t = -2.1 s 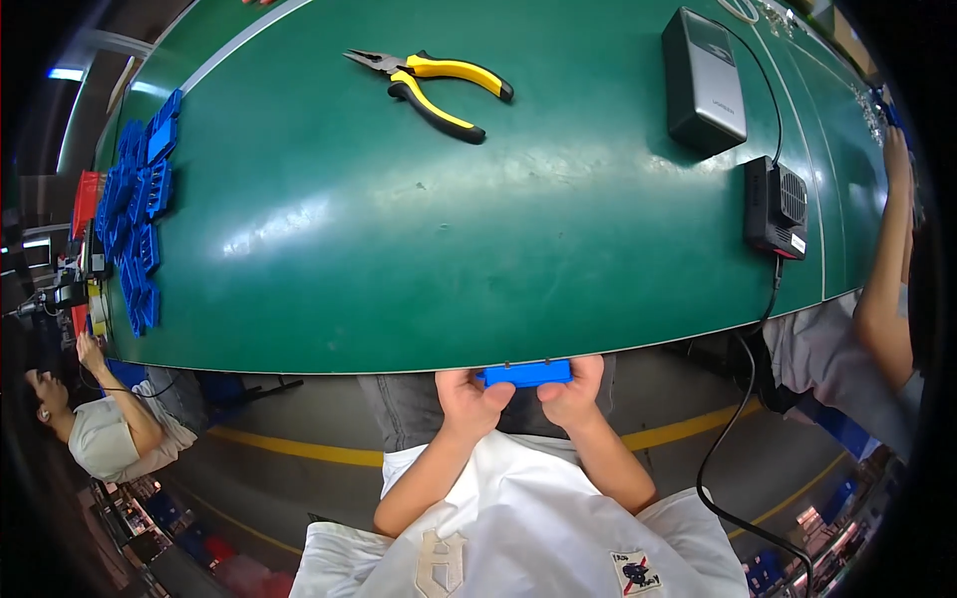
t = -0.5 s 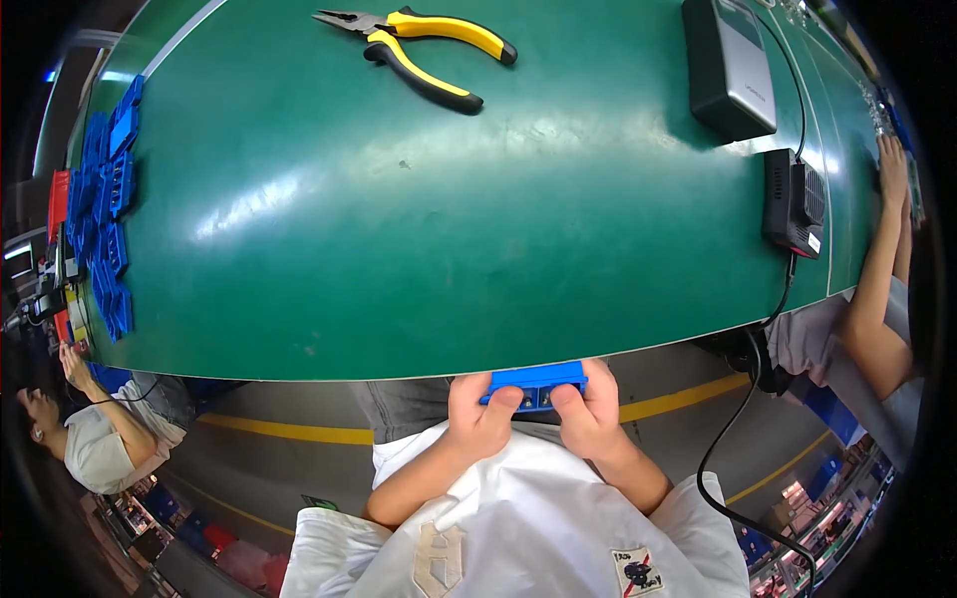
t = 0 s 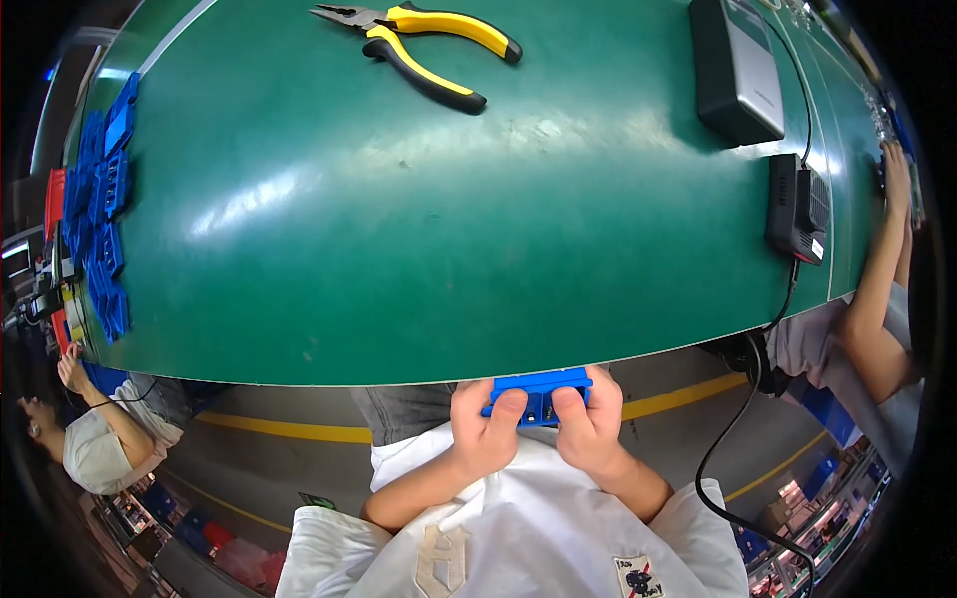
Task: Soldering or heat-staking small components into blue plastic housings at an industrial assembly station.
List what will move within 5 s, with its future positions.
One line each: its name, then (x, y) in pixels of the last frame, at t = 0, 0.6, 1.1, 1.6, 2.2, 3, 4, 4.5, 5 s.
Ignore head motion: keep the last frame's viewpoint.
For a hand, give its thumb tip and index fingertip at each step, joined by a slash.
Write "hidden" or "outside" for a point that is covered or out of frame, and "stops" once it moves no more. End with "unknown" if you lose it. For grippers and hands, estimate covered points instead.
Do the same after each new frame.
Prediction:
blue plastic battery housing: (538, 395) (540, 414) (526, 418) (532, 366) (533, 377) (538, 383) (562, 375) (129, 334) (115, 318)
yellow and black needle-nose pliers: (404, 37) (404, 37) (404, 37) (404, 37) (404, 37) (404, 37) (404, 37) (404, 37) (414, 12)
left hand: (518, 396)/(528, 370) (509, 389)/(530, 393) (549, 446)/(535, 411) (531, 384)/(486, 334) (517, 389)/(496, 331) (508, 392)/(530, 356) (533, 368)/(553, 368) (114, 348)/(113, 348) (89, 296)/(96, 304)
right hand: (559, 389)/(539, 374) (563, 389)/(540, 385) (601, 474)/(589, 353) (540, 401)/(536, 338) (542, 424)/(537, 342) (555, 388)/(533, 358) (584, 345)/(554, 357) (461, 104)/(474, 27) (434, 48)/(448, 21)

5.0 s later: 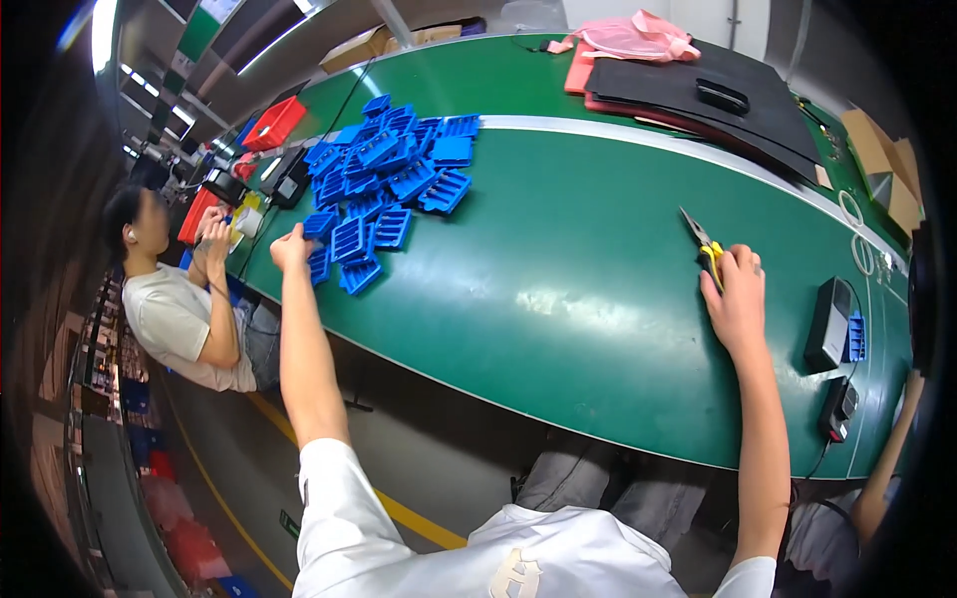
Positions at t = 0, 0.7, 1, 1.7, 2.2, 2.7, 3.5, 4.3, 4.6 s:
blue plastic battery housing: (854, 338) (854, 338) (863, 334) (664, 214) (649, 230) (614, 201) (622, 208) stops
yellow and black needle-nose pliers: (710, 254) (668, 234) (645, 224) (727, 235) (712, 248) (679, 268) (678, 271) (670, 279) (671, 280)
left hand: (299, 224)/(296, 236) (822, 278)/(834, 267) (849, 350)/(853, 321) (665, 232)/(660, 203) (655, 240)/(658, 215) (633, 208)/(628, 185) (637, 212)/(640, 188) (628, 215)/(642, 187) (627, 216)/(643, 187)
right hand: (708, 278)/(721, 267) (670, 257)/(683, 248) (652, 248)/(666, 239) (716, 240)/(707, 240) (711, 257)/(693, 240) (676, 284)/(678, 289) (672, 287)/(680, 299) (665, 298)/(660, 296) (665, 295)/(665, 302)

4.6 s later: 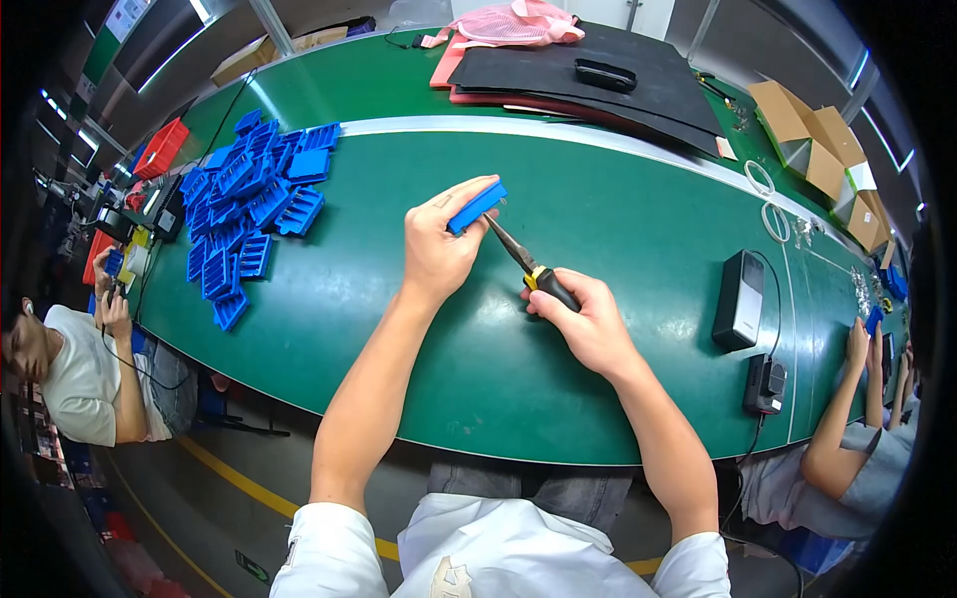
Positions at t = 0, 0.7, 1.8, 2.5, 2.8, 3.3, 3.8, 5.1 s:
blue plastic battery housing: (477, 208) (475, 203) (479, 207) (470, 209) (460, 211) (473, 401) (572, 491) (582, 483)
yellow and black needle-nose pliers: (540, 278) (536, 280) (528, 288) (528, 289) (609, 234) (598, 256) stops
left hand: (482, 214)/(496, 179) (492, 212)/(492, 181) (499, 214)/(497, 179) (491, 213)/(492, 185) (481, 217)/(466, 174) (468, 353)/(486, 337) (558, 506)/(561, 479) (576, 494)/(564, 456)
right hand: (534, 297)/(537, 302) (531, 298)/(526, 303) (525, 307)/(529, 317) (528, 307)/(529, 314) (594, 255)/(607, 252) (527, 385)/(502, 352) (579, 499)/(580, 482) (577, 507)/(586, 464)

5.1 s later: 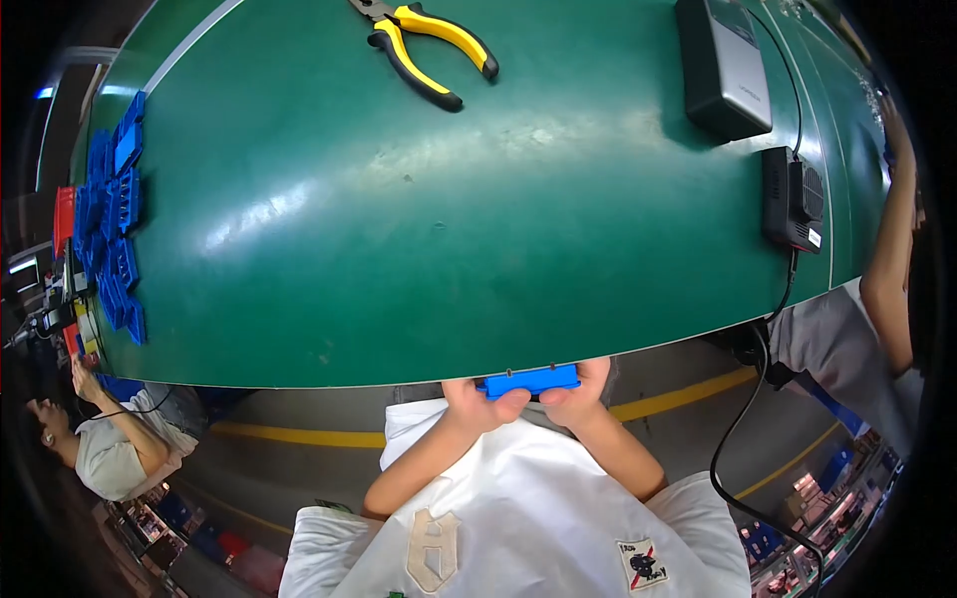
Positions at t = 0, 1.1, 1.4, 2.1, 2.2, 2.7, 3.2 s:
blue plastic battery housing: (531, 381) (532, 381) (533, 380) (535, 396) stops
left hand: (524, 399)/(502, 339) (498, 401)/(519, 353) (512, 391)/(520, 349) (518, 403)/(525, 368) (518, 404)/(525, 372) (523, 385)/(534, 373) (543, 417)/(529, 378)
right hand: (531, 415)/(537, 344) (545, 381)/(533, 356) (550, 380)/(539, 351) (561, 392)/(540, 372) (563, 390)/(542, 377) (569, 376)/(544, 372) (624, 433)/(594, 341)

